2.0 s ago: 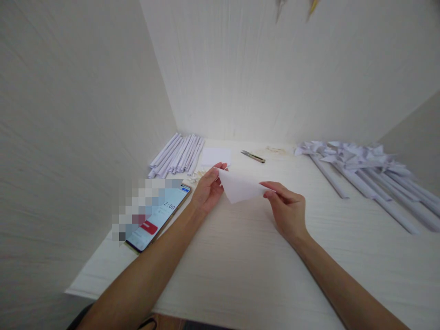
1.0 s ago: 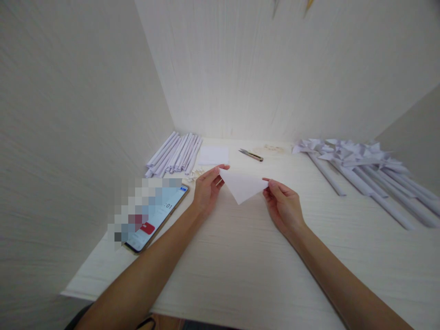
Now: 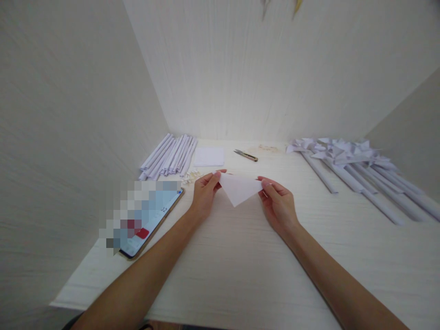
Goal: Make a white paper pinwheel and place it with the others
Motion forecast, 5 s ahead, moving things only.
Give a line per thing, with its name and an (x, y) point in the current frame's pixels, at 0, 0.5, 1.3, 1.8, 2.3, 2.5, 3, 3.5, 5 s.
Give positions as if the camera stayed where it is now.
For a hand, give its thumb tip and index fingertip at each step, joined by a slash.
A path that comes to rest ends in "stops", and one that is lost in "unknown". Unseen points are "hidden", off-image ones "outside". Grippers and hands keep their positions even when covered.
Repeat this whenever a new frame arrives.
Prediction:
white paper square: (239, 188) (242, 188) (245, 189) (244, 189) (243, 189) (241, 190) (240, 190) (243, 191) (255, 187)
left hand: (222, 172)/(226, 173) (224, 173)/(227, 173) (227, 176)/(228, 180) (224, 175)/(228, 177) (220, 172)/(230, 173) (219, 171)/(229, 174) (218, 172)/(228, 175) (222, 173)/(229, 176) (233, 171)/(237, 180)
right hand: (262, 180)/(261, 179) (266, 179)/(263, 176) (269, 175)/(261, 178) (268, 176)/(262, 179) (269, 176)/(260, 178) (269, 176)/(260, 181) (268, 177)/(259, 184) (270, 175)/(261, 180) (273, 168)/(271, 181)

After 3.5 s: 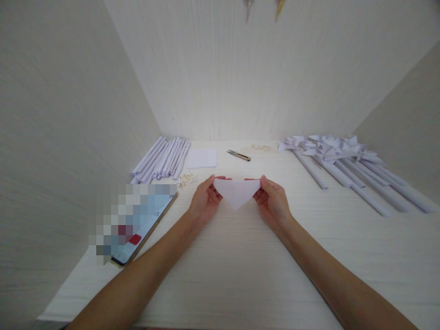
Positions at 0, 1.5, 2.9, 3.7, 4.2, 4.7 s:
white paper square: (236, 192) (247, 187) (253, 203) (253, 186) (231, 196) (236, 210)
left hand: (215, 175)/(222, 178) (226, 172)/(230, 181) (248, 193)/(236, 203) (236, 180)/(227, 178) (228, 177)/(217, 169) (239, 188)/(233, 175)
right hand: (261, 174)/(253, 180) (265, 168)/(264, 180) (262, 174)/(267, 189) (273, 170)/(271, 182) (245, 195)/(247, 199) (237, 196)/(246, 205)

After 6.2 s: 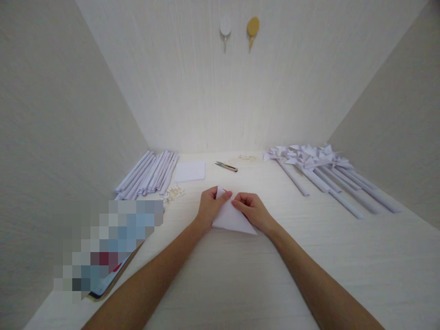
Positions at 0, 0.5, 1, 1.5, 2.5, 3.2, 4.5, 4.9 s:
white paper square: (232, 217) (230, 215) (231, 215) (233, 216) (232, 216) (219, 202) (231, 188) (215, 181)
left hand: (234, 192)/(228, 197) (213, 179)/(217, 187) (213, 181)/(212, 192) (237, 197)/(232, 202) (236, 195)/(231, 203) (219, 182)/(214, 189) (237, 199)/(238, 196) (222, 183)/(223, 189)
right hand: (230, 201)/(238, 208) (232, 202)/(239, 209) (232, 201)/(240, 208) (232, 200)/(235, 204) (231, 201)/(235, 204) (233, 202)/(240, 209) (233, 194)/(238, 197) (234, 185)/(236, 186)

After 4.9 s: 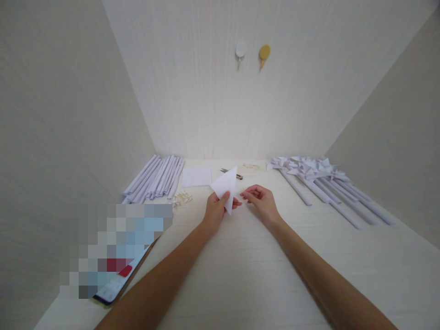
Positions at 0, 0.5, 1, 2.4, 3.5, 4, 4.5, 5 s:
white paper square: (226, 187) (216, 183) (216, 182) (231, 184) stops
small metal thread snips: (234, 174) (231, 173) (237, 167) (246, 207) stops
left hand: (233, 190)/(233, 195) (223, 186)/(223, 190) (220, 185)/(222, 192) (237, 193)/(236, 195) stops
right hand: (243, 192)/(245, 194) (228, 174)/(232, 175) (236, 169)/(235, 167) (243, 206)/(247, 219) (243, 206)/(247, 219) (244, 205)/(248, 218) stops

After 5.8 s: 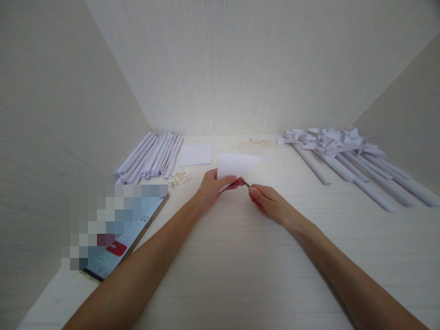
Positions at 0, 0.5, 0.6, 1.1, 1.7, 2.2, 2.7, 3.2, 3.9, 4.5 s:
white paper square: (234, 165) (235, 167) (235, 167) (234, 170) (235, 172) (236, 172) (236, 172) (231, 163) (243, 172) (245, 180)
small metal thread snips: (250, 187) (250, 188) (250, 188) (250, 190) (250, 193) (250, 193) (251, 191) (266, 182) (281, 174) (275, 176)
left hand: (239, 177)/(239, 176) (239, 179)/(239, 178) (239, 180)/(239, 178) (238, 182)/(239, 180) (238, 185)/(240, 181) (237, 184)/(240, 181) (238, 184)/(240, 181) (236, 174)/(235, 175) (240, 180)/(247, 179) (249, 192)/(254, 185)
right hand: (248, 188)/(256, 203) (248, 189)/(258, 205) (248, 189)/(258, 205) (248, 191)/(259, 205) (249, 193)/(260, 207) (248, 193)/(261, 208) (248, 193)/(261, 208) (263, 173)/(254, 183) (272, 167)/(263, 169) (264, 173)/(260, 176)

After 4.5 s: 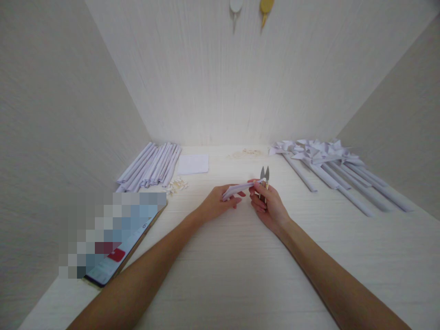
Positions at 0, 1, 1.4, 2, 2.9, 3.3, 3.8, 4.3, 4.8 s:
white paper square: (238, 188) (246, 185) (241, 192) (240, 193) (247, 189) (240, 180) (232, 173) (223, 154) (229, 159)
small metal thread snips: (264, 184) (265, 183) (265, 184) (267, 184) (284, 181) (280, 181) (271, 184) (247, 196) (247, 195)
left hand: (242, 199)/(246, 192) (236, 190)/(248, 187) (228, 181)/(243, 187) (237, 192)/(237, 185) (230, 187)/(227, 179) (220, 173)/(219, 170) (238, 180)/(230, 188) (235, 171)/(233, 170) (239, 176)/(238, 175)
right hand: (254, 181)/(251, 184) (256, 182)/(256, 187) (258, 187)/(254, 183) (251, 183)/(259, 192) (270, 178)/(276, 187) (262, 178)/(269, 189) (269, 173)/(261, 185) (245, 188)/(240, 203) (245, 189)/(245, 205)

